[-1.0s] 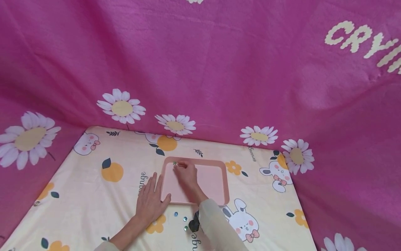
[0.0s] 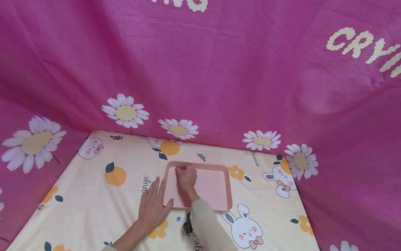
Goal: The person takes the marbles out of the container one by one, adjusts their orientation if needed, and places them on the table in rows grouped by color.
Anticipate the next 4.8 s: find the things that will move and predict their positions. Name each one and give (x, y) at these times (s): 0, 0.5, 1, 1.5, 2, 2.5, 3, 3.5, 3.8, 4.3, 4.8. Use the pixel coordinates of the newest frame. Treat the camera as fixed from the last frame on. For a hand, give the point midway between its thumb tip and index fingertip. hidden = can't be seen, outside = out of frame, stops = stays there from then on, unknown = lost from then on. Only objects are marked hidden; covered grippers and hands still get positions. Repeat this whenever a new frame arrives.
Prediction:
green glass marble: hidden hidden (181, 168) (184, 174) (187, 193) (184, 216) (184, 228) (183, 232) (183, 233) hidden hidden
right hand: (181, 166) (183, 167) (184, 166) (187, 172) (190, 190) (188, 214) (186, 225) (186, 227) stops

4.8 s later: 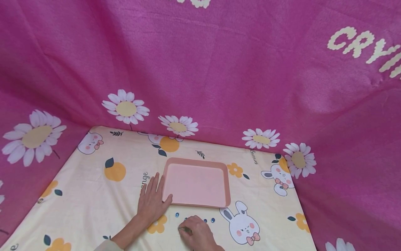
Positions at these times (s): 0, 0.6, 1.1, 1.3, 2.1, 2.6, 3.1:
right hand: (184, 224) (184, 224) (183, 225) (182, 225) (184, 222) (191, 213) (199, 209)

